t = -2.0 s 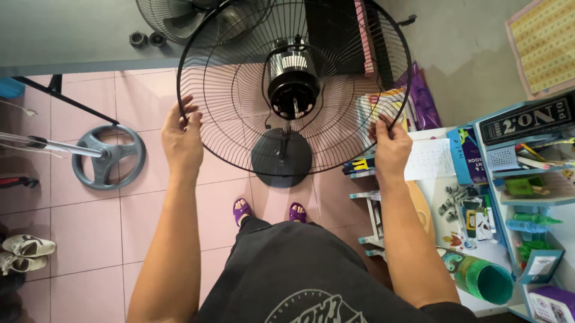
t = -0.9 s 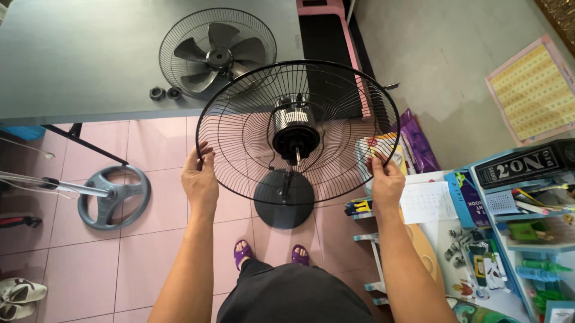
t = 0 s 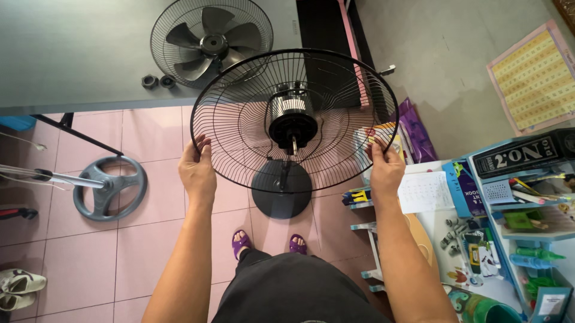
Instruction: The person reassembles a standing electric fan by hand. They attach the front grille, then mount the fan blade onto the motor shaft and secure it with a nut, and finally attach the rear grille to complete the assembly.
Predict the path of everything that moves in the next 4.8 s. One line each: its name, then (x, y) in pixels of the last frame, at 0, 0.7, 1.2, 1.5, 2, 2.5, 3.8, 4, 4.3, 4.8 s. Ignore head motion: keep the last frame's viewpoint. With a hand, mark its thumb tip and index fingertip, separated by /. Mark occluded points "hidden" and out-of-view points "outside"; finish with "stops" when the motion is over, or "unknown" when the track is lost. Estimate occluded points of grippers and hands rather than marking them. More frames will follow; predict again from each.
black wire rear fan grille with clips: (295, 122) (293, 122) (294, 120) (295, 120) (296, 119) (295, 129) (288, 126) (278, 134) stops
left hand: (207, 145)/(204, 137) (206, 141)/(202, 130) (207, 140)/(205, 134) (207, 139)/(205, 135) (208, 137)/(204, 135) (206, 143)/(202, 140) (170, 144)/(170, 131) (159, 134)/(170, 128) (150, 115)/(152, 111) (147, 103)/(143, 90)
right hand: (376, 146)/(373, 140) (374, 147)/(373, 143) (372, 148)/(376, 147) (374, 147)/(378, 149) (378, 148)/(385, 145) (294, 158)/(312, 133) (279, 154)/(306, 138) (275, 166)/(300, 151) (251, 184)/(263, 176) (148, 162)/(150, 155)

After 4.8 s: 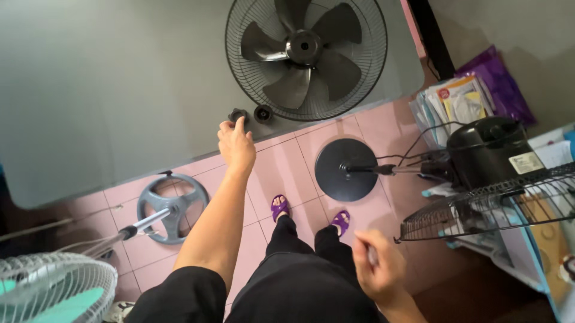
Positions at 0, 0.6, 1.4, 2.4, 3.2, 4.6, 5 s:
black wire rear fan grille with clips: (503, 203) (503, 203) (503, 203) (503, 203) (563, 172) (550, 182) (546, 181)
black ribbed plastic lock nut: (238, 118) (240, 140) (319, 267) (542, 268) (506, 184) (487, 173) (475, 171)
left hand: (249, 134)/(242, 120) (251, 149)/(242, 144) (346, 305)/(325, 290) (566, 308)/outside (494, 216)/(507, 206) (493, 207)/(496, 194) (489, 206)/(489, 192)
right hand: (358, 240)/(363, 233) (328, 185)/(328, 175) (407, 302)/(401, 292) (558, 298)/outside (513, 198)/(562, 184) (522, 177)/(502, 183) (512, 175)/(480, 188)

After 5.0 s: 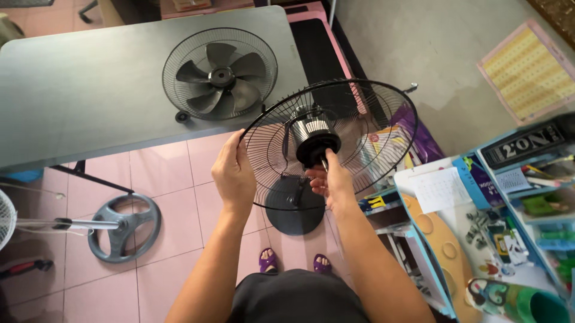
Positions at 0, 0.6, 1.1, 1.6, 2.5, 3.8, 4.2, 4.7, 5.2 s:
right hand: (329, 151)/(316, 167) (312, 147)/(329, 146) (302, 156)/(324, 144) (306, 155)/(328, 146) (314, 147)/(335, 142) (325, 145)/(325, 153) (303, 157)/(325, 142) (305, 155)/(329, 143) (318, 142)/(324, 150)

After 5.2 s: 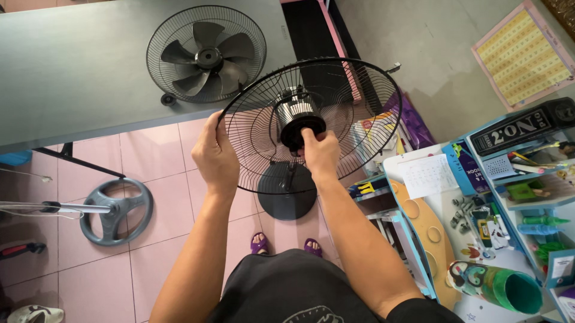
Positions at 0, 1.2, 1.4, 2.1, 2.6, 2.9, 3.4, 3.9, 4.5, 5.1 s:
black wire rear fan grille with clips: (309, 126) (308, 125) (308, 124) (309, 125) (309, 128) (310, 131) (200, 158) stops
black five-blade fan propeller: (208, 58) (208, 58) (208, 58) (208, 58) (208, 58) (208, 58) (208, 58) (208, 58) (208, 58) (206, 104)
left hand: (223, 121)/(221, 112) (221, 120)/(218, 111) (221, 120)/(219, 111) (222, 120)/(219, 110) (222, 121)/(219, 113) (223, 131)/(211, 117) (184, 226)/(172, 215) (95, 228)/(97, 217) (88, 129)/(93, 121) (139, 104)/(145, 102)
right hand: (305, 129)/(313, 138) (295, 132)/(316, 130) (300, 130)/(316, 134) (309, 128)/(310, 137) (308, 130)/(306, 137) (316, 137)/(319, 143) (264, 205)/(266, 202) (108, 191)/(111, 190) (145, 104)/(154, 104) (184, 108)/(201, 83)

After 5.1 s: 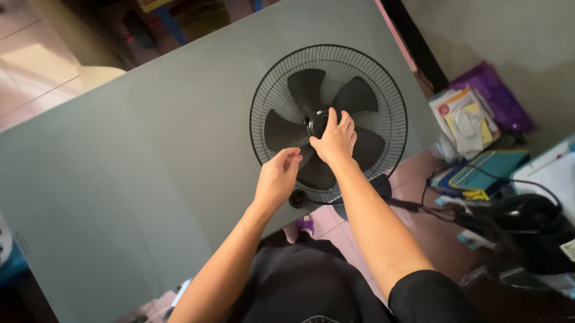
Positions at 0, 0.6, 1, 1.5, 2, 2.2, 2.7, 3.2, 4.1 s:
black five-blade fan propeller: (322, 124) (327, 130) (340, 130) (315, 178) (281, 249) (297, 289) outside outside (555, 278)
left hand: (297, 159)/(296, 151) (309, 137)/(311, 131) (304, 149)/(309, 140) (256, 268)/(258, 255) outside outside outside (488, 290)/(481, 273) (537, 228)/(523, 230)
right hand: (313, 140)/(334, 108) (314, 143)/(337, 110) (324, 148)/(356, 115) (286, 220)/(341, 212) (245, 315)/outside outside outside outside outside

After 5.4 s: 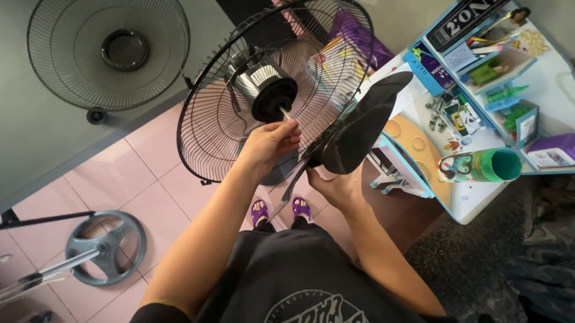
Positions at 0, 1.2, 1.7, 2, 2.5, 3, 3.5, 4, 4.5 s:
black wire rear fan grille with clips: (277, 92) (277, 92) (277, 92) (277, 92) (277, 92) (277, 92) (300, 98) stops
black five-blade fan propeller: (331, 148) (323, 149) (322, 155) (324, 151) (316, 152) (320, 145) (319, 141) (310, 137) (298, 125)
left hand: (290, 121)/(296, 126) (207, 151)/(180, 139) (300, 182)/(301, 161) (305, 177)/(309, 166) (293, 176)/(298, 167) (239, 148)/(228, 139) (214, 130)/(190, 107) (204, 130)/(194, 111) (205, 138)/(201, 117)
right hand: (308, 168)/(313, 154) (306, 162)/(317, 148) (311, 180)/(324, 162) (319, 166)/(341, 147) (325, 170)/(323, 159) (312, 160)/(323, 145) (306, 157)/(325, 135) (291, 152)/(338, 116) (279, 140)/(327, 105)

